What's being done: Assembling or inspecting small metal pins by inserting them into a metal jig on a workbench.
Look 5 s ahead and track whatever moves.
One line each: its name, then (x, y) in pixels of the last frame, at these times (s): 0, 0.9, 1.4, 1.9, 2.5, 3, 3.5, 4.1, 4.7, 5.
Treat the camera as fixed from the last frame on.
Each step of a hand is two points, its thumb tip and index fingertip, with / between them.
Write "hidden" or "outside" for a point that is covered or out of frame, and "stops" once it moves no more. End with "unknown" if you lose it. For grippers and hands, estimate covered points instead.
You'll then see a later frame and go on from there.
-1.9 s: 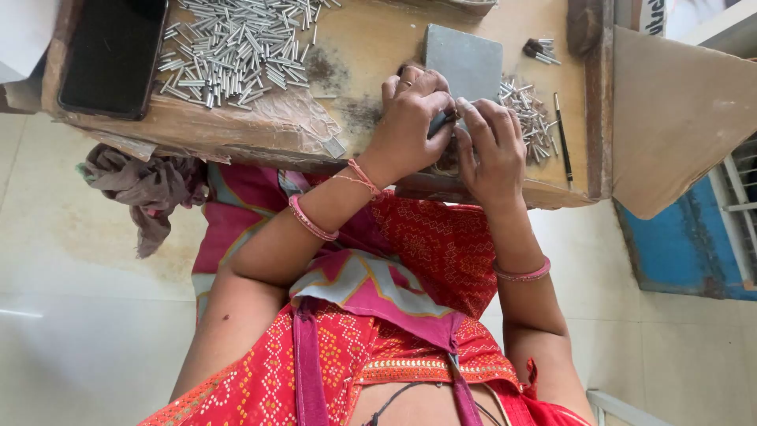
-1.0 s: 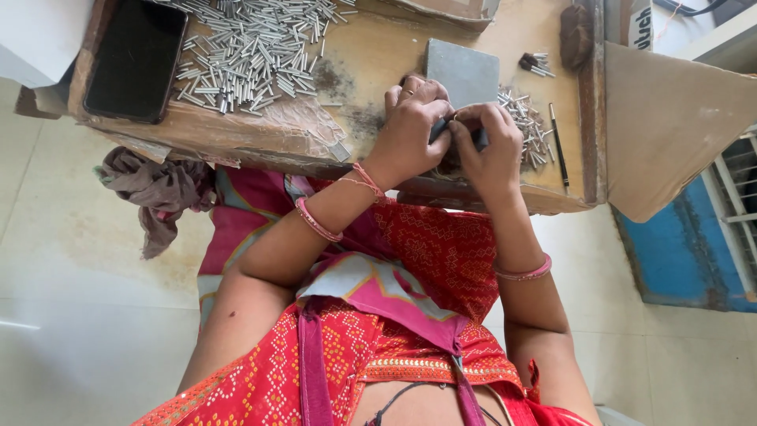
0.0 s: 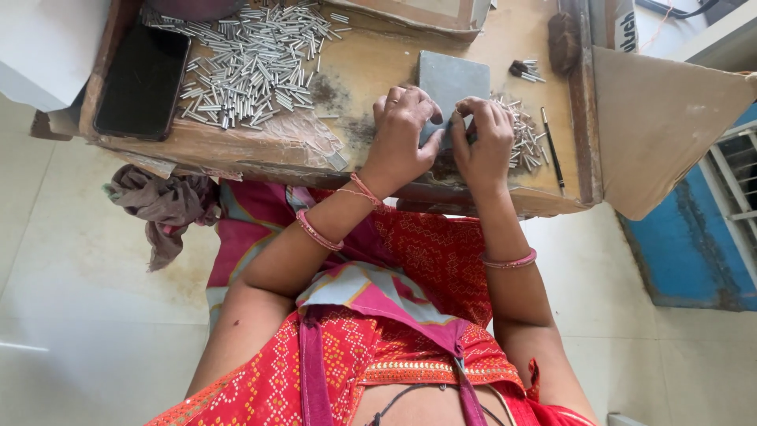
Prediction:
small tuft of brown bristles: hidden hidden hidden (445, 120) (457, 152) (444, 168) (447, 196) (444, 208) stops
left hand: (441, 134)/(438, 119) (440, 135)/(436, 123) (439, 134)/(436, 121) (438, 136)/(437, 120) (456, 166)/(451, 145) (430, 167)/(425, 170) (444, 204)/(440, 203) (438, 212)/(435, 207) (443, 208)/(434, 200) (444, 208)/(438, 203)
right hand: (457, 115)/(463, 105) (458, 116)/(467, 109) (454, 119)/(462, 112) (447, 125)/(453, 114) (475, 144)/(473, 145) (509, 177)/(507, 179) (446, 212)/(455, 196) (445, 216)/(453, 207) (450, 213)/(456, 207) (451, 212)/(455, 207)

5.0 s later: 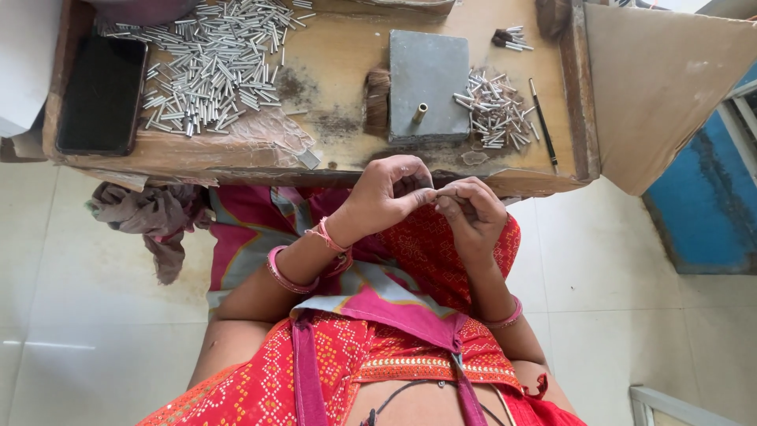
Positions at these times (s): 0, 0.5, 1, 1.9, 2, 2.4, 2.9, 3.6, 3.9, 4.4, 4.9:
small tuft of brown bristles: (436, 193) (436, 191) (437, 188) (437, 189) (437, 189) (437, 191) (436, 191) (436, 190) (439, 189) (450, 178) (444, 182)
left hand: (431, 194)/(425, 188) (433, 191)/(427, 186) (433, 188)/(427, 185) (432, 189)/(428, 185) (432, 190)/(427, 184) (432, 193)/(425, 185) (436, 192)/(430, 186) (436, 193)/(428, 188) (436, 188)/(430, 186) (445, 179)/(448, 181) (437, 185)/(436, 190)

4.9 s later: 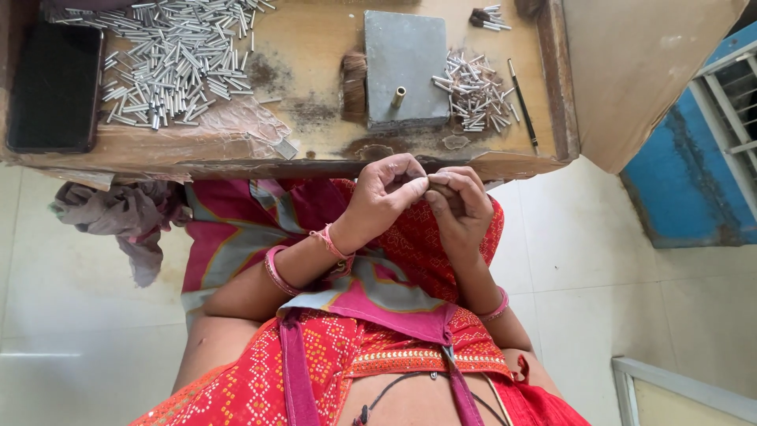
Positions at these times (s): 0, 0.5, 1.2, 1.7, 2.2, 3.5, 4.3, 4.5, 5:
small brass tube: (399, 97) (399, 97) (399, 97) (399, 97) (399, 97) (399, 97) (399, 97) (399, 97) (416, 86)
small tuft of brown bristles: (429, 180) (434, 182) (430, 187) (429, 189) (429, 193) (440, 188) (436, 172) (431, 170) (451, 91)
left hand: (423, 183)/(422, 188) (429, 190)/(425, 187) (429, 194)/(426, 186) (428, 197)/(426, 190) (428, 202)/(426, 192) (436, 195)/(435, 190) (432, 175)/(431, 183) (426, 173)/(427, 179) (430, 100)/(418, 74)
right hand: (429, 191)/(434, 180) (442, 174)/(443, 172) (455, 154)/(455, 152) (453, 160)/(454, 156) (452, 164)/(455, 162) (448, 168)/(452, 165) (440, 180)/(444, 174) (434, 181)/(439, 171) (460, 86)/(460, 81)

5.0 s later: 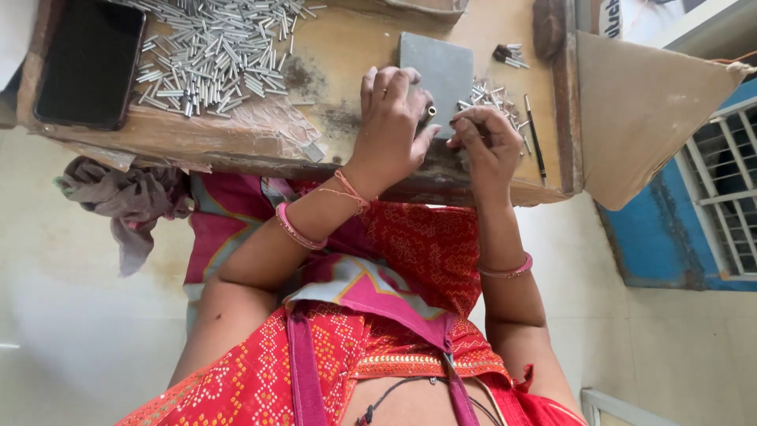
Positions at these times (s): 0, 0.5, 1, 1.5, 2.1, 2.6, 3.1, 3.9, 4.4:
small tuft of brown bristles: (453, 123) (433, 120) (430, 118) (430, 119) (433, 120) (440, 128) (437, 131) (439, 130) (455, 159)
left hand: (435, 129)/(427, 104) (431, 132)/(422, 121) (426, 128)/(420, 114) (426, 131)/(419, 118) (427, 133)/(418, 120) (427, 131)/(419, 118) (425, 130)/(418, 118) (427, 129)/(419, 116) (454, 169)/(450, 150)
right hand: (462, 120)/(462, 116) (443, 117)/(440, 109) (438, 132)/(436, 104) (441, 129)/(438, 110) (441, 115)/(444, 116) (452, 123)/(453, 124) (448, 125)/(450, 125) (450, 124)/(450, 126) (472, 157)/(473, 157)

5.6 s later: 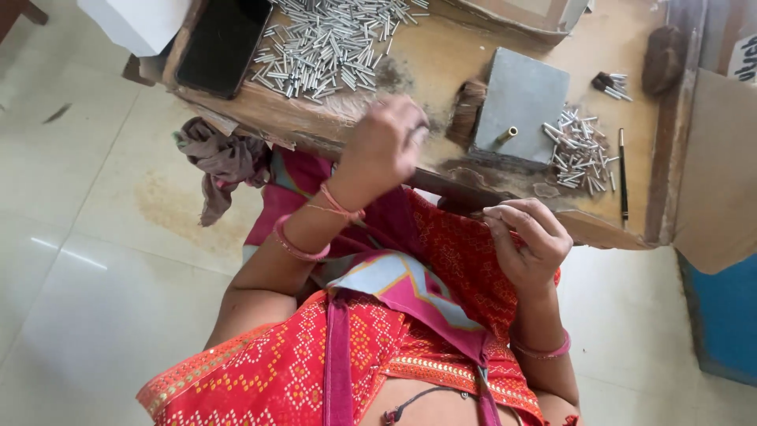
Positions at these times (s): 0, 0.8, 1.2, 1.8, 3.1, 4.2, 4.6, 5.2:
small tuft of brown bristles: (477, 215) (498, 215) (513, 208) (513, 217) (499, 213) (496, 212) (496, 217) (504, 215)
small silver metal ferrule: (419, 130) (495, 213) (519, 205) (521, 213) (509, 215) (506, 216) (507, 225) (515, 212)
left hand: (423, 135)/(420, 128) (497, 205)/(507, 201) (505, 209)/(519, 199) (504, 224)/(517, 215) (493, 219)/(485, 213) (490, 211)/(482, 217) (491, 212)/(483, 216) (497, 212)/(491, 216)
right hand: (489, 213)/(495, 207) (502, 215)/(507, 212) (518, 213)/(512, 210) (515, 232)/(516, 222) (504, 221)/(508, 215) (497, 223)/(501, 215) (492, 222)/(496, 214) (506, 223)/(518, 208)

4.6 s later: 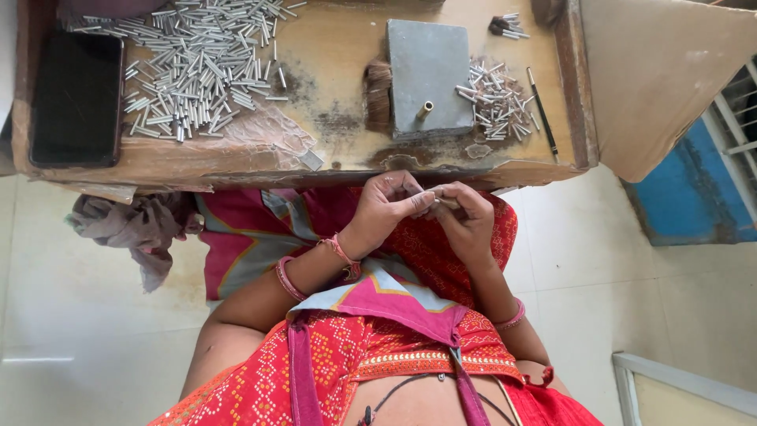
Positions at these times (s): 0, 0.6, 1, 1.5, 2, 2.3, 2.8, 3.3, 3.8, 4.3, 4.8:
small tuft of brown bristles: (434, 198) (441, 194) (439, 194) (437, 195) (437, 197) (439, 199) (446, 206) (448, 207) (441, 199) (445, 204) hidden
left hand: (427, 195)/(421, 200) (434, 193)/(429, 198) (436, 196)/(432, 203) (432, 196)/(427, 205) (432, 198)/(427, 207) (434, 200)/(430, 208) (442, 205)/(438, 208) (440, 209)/(436, 212) (441, 199)/(445, 193) (447, 206)/(452, 194) (439, 210)/(453, 195)
right hand: (433, 204)/(434, 195) (443, 203)/(451, 185) (446, 200)/(446, 193) (442, 204)/(443, 197) (442, 205)/(443, 198) (444, 206)/(445, 199) (455, 204)/(457, 197) (467, 204)/(468, 196) (457, 213)/(450, 211) (459, 209)/(457, 206) (452, 213)/(448, 207)

